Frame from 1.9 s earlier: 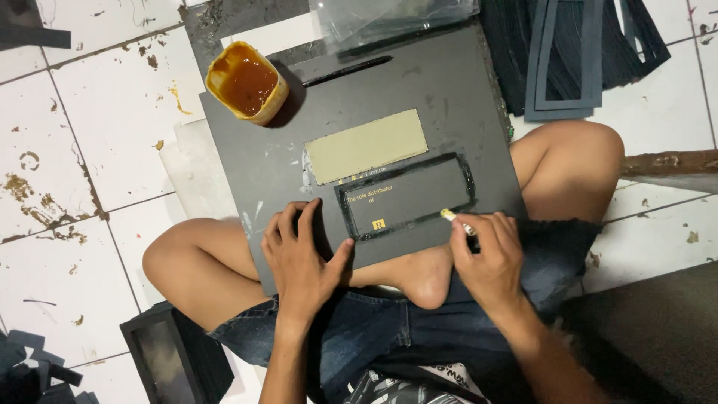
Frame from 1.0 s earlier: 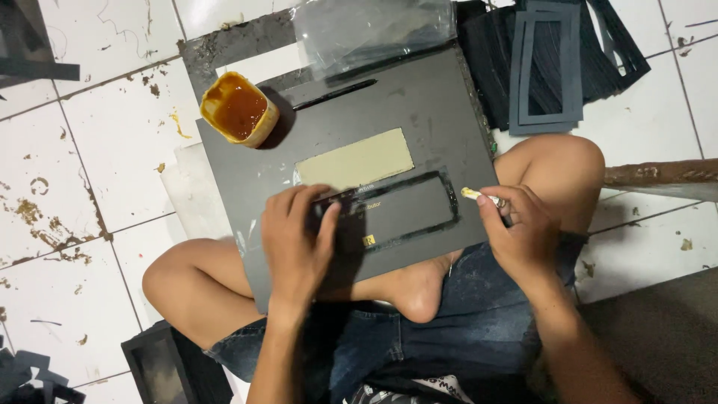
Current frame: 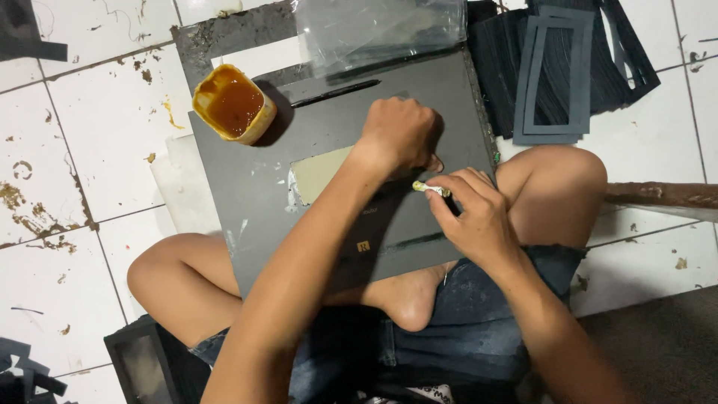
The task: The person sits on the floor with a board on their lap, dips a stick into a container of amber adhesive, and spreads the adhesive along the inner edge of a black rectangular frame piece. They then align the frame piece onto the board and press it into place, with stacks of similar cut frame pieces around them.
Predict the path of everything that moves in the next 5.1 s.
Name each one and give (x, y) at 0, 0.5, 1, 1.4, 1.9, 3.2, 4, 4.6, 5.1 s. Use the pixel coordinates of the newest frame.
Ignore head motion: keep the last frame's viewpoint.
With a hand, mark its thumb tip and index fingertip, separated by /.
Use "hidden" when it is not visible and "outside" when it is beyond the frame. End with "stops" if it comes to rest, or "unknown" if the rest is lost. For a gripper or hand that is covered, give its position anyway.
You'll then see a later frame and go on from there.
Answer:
small white glue applicator stick: (431, 189) (441, 188) (464, 189) (465, 192) (463, 190) (480, 232) (512, 209) (492, 197) (480, 200)
left hand: (427, 161)/(417, 137) (436, 178)/(422, 133) (439, 181)/(422, 134) (441, 167)/(425, 133) (442, 171)/(425, 128) (440, 169)/(421, 128) (447, 164)/(440, 157) (444, 161)/(442, 158) (434, 140)/(448, 135)
right hand: (429, 187)/(427, 181) (439, 187)/(439, 183) (467, 186)/(467, 186) (467, 190)/(467, 187) (465, 188)/(464, 185) (477, 228)/(477, 227) (529, 216)/(525, 204) (507, 207)/(504, 193) (494, 208)/(492, 197)

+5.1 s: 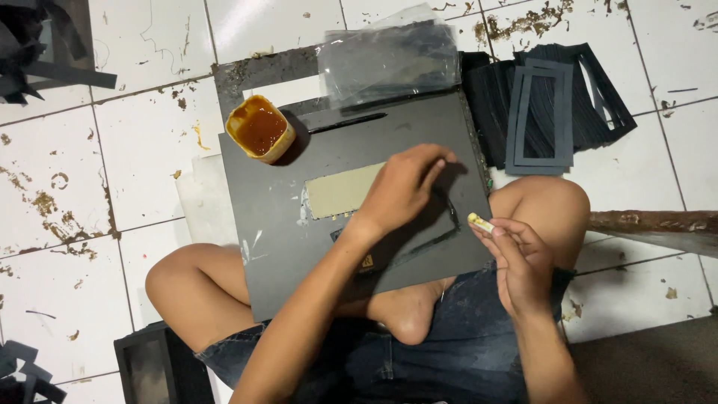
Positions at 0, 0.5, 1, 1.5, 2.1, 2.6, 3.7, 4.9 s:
small white glue applicator stick: (482, 223) (467, 246) (455, 241) (461, 212) (366, 166) (314, 121) (321, 124) (317, 129)
black rectangular frame piece: (398, 231) (392, 230) (379, 239) (357, 236) stops
left hand: (442, 164)/(454, 160) (279, 229)/(284, 215) (306, 262)/(304, 244) (274, 240)/(285, 244) (264, 204)/(276, 224) (285, 205)/(282, 212) (279, 203)/(286, 234) (283, 206)/(287, 209)
right hand: (495, 230)/(494, 221) (480, 246)/(477, 235) (478, 242)/(468, 235) (482, 218)/(480, 203) (387, 178)/(388, 162) (339, 142)/(333, 128) (346, 145)/(345, 135) (346, 144)/(358, 134)

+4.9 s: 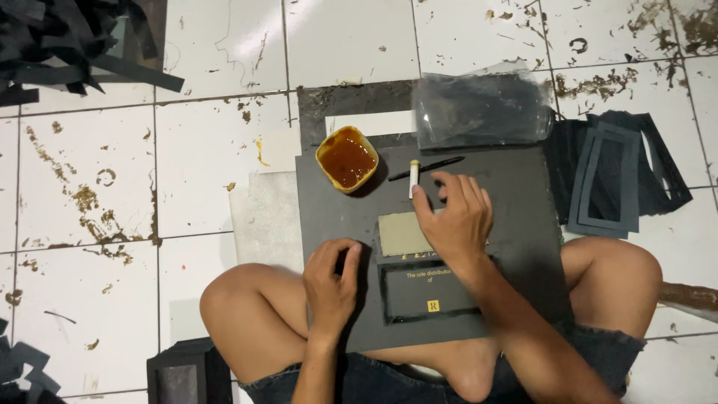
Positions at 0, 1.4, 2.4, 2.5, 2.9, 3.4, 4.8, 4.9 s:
clear plastic sheet: hidden (462, 283) (394, 398) (393, 400) (385, 388) (377, 378) (376, 377) (370, 370)
left hand: (357, 244)/(359, 247) (421, 307)/(439, 317) (372, 389)/(396, 402) (370, 393)/outside (370, 395)/(385, 403) (376, 392)/outside (339, 401)/(366, 396) (371, 376)/(364, 393)
right hand: (418, 186)/(433, 178) (507, 294)/(516, 283) (422, 395)/(398, 373) (421, 394)/(397, 374) (409, 391)/(383, 364) (398, 395)/(382, 372) (394, 382)/(385, 378) (384, 390)/(376, 379)

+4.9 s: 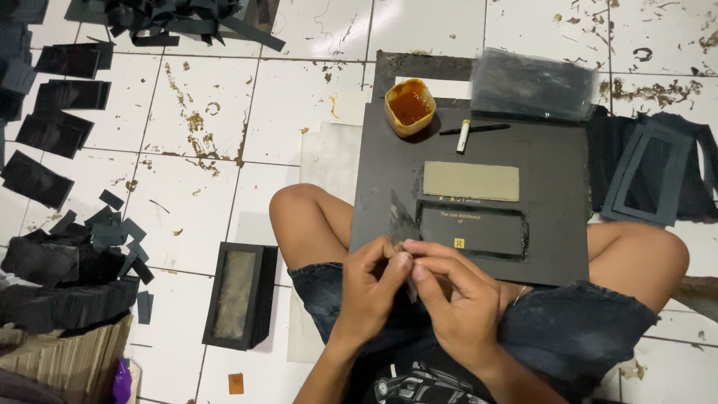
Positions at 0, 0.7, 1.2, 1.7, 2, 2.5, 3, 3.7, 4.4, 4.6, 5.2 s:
clear plastic sheet: (406, 256) (363, 231) (350, 234) (394, 227) (539, 199) (659, 230) (648, 221) (492, 258) (478, 247) stops
clear plastic sheet: hidden hidden hidden (244, 278) (258, 248) (545, 75) (540, 101) stops
left hand: (407, 259)/(397, 275) (357, 233)/(362, 254) (350, 228)/(350, 253) (224, 279)/(229, 296) (238, 238)/(257, 232) (510, 55)/(507, 76) (520, 129)/(512, 130) (435, 234)/(441, 226) stops
right hand: (414, 274)/(409, 266) (383, 233)/(374, 216) (364, 232)/(358, 242) (471, 189)/(455, 189) (609, 192)/(599, 204) outside/(707, 239) (698, 216)/(689, 229) (560, 265)/(551, 263) (526, 265)/(529, 276) (526, 262)/(529, 273) (544, 256)/(530, 264)

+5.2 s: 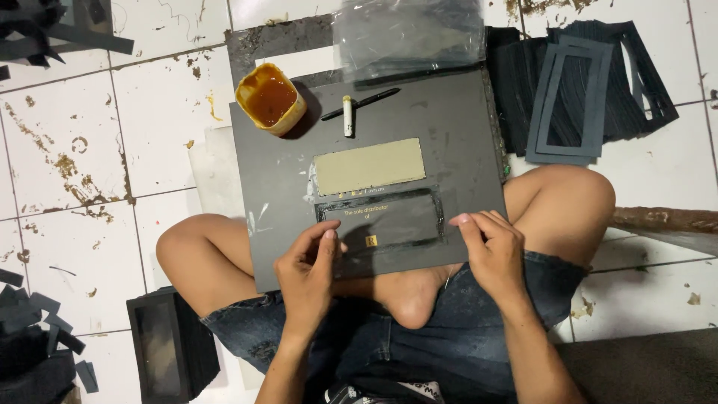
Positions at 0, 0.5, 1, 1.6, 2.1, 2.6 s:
right hand: (464, 216)/(454, 227) (477, 214)/(461, 220) (477, 213)/(462, 221) (474, 218)/(462, 219) (442, 226)/(439, 206) (441, 224)/(438, 220)

